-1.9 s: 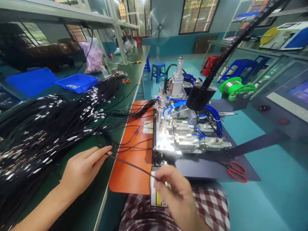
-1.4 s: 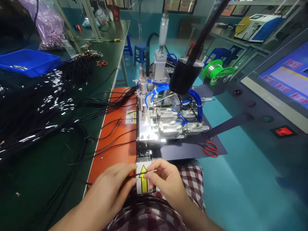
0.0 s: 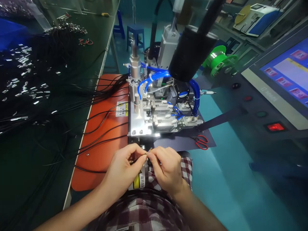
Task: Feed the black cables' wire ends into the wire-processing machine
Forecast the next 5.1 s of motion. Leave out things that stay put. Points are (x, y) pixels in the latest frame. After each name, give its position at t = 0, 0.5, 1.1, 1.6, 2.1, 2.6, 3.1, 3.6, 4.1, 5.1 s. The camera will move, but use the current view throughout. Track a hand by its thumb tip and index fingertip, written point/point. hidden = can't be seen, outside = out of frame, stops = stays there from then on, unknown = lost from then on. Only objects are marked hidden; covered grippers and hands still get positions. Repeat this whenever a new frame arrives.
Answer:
thin black cable with stripped wire ends: (87, 170) (85, 173) (85, 174) (85, 175) (84, 176) (85, 175) (84, 177) (85, 174) (86, 173) (83, 176)
left hand: (147, 155)/(147, 159) (145, 157)/(145, 160) (145, 155)/(147, 161) (145, 153)/(145, 157) (146, 154)/(146, 158) (149, 156)/(148, 152) (146, 151)/(144, 161) (149, 158)/(147, 163) (150, 160)/(147, 164) (154, 169)/(149, 171)
right hand: (150, 154)/(150, 161) (149, 154)/(147, 160) (154, 148)/(150, 149) (153, 159)/(146, 153) (152, 154)/(150, 154) (147, 158)/(147, 163) (144, 163)/(145, 169) (155, 154)/(154, 157) (153, 155)/(153, 159) (151, 162)/(154, 168)

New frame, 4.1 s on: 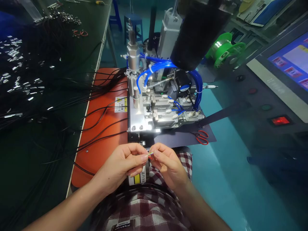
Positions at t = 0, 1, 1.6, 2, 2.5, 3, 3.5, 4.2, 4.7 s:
left hand: (150, 155)/(148, 159) (154, 165)/(149, 167) (153, 165)/(149, 167) (153, 167)/(151, 168) (149, 160)/(146, 164) (149, 156)/(144, 160) (149, 155)/(144, 160) (148, 154)/(144, 159) (149, 158)/(151, 158)
right hand: (153, 150)/(154, 155) (151, 158)/(154, 163) (153, 158)/(156, 165) (152, 160)/(154, 165) (151, 154)/(154, 161) (148, 155)/(150, 158) (148, 154)/(150, 157) (149, 154)/(148, 154) (149, 153)/(151, 159)

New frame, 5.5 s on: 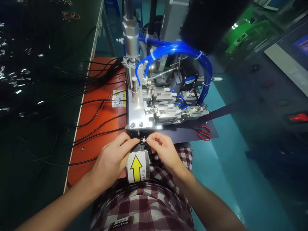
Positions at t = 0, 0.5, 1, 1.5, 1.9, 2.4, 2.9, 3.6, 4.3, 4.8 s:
thin black cable with stripped wire ends: (82, 163) (84, 160) (85, 160) (85, 161) (86, 160) stops

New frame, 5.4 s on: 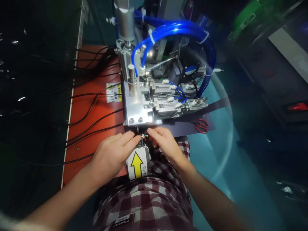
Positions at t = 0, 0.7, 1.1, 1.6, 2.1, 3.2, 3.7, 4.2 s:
left hand: (134, 144)/(141, 138) (134, 144)/(141, 139) (132, 144)/(138, 142) (133, 144)/(138, 141) (132, 144)/(137, 140) (131, 144)/(137, 140) (131, 144)/(137, 139) (131, 144)/(136, 142)
right hand: (147, 131)/(149, 139) (146, 131)/(146, 136) (142, 134)/(143, 137) (147, 134)/(147, 138) (146, 133)/(147, 138) (147, 136)/(148, 140) (147, 135)/(149, 141) (145, 133)/(147, 138)

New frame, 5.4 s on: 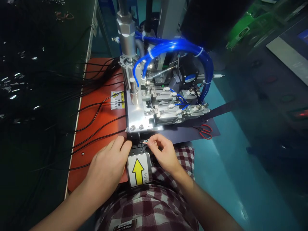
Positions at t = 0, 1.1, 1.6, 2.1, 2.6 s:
thin black cable with stripped wire ends: (80, 167) (82, 167) (84, 164) (71, 174) (74, 155)
left hand: (119, 152)/(127, 149) (134, 154)/(143, 143) (136, 153)/(144, 143) (113, 166)/(123, 149) (112, 169)/(113, 150)

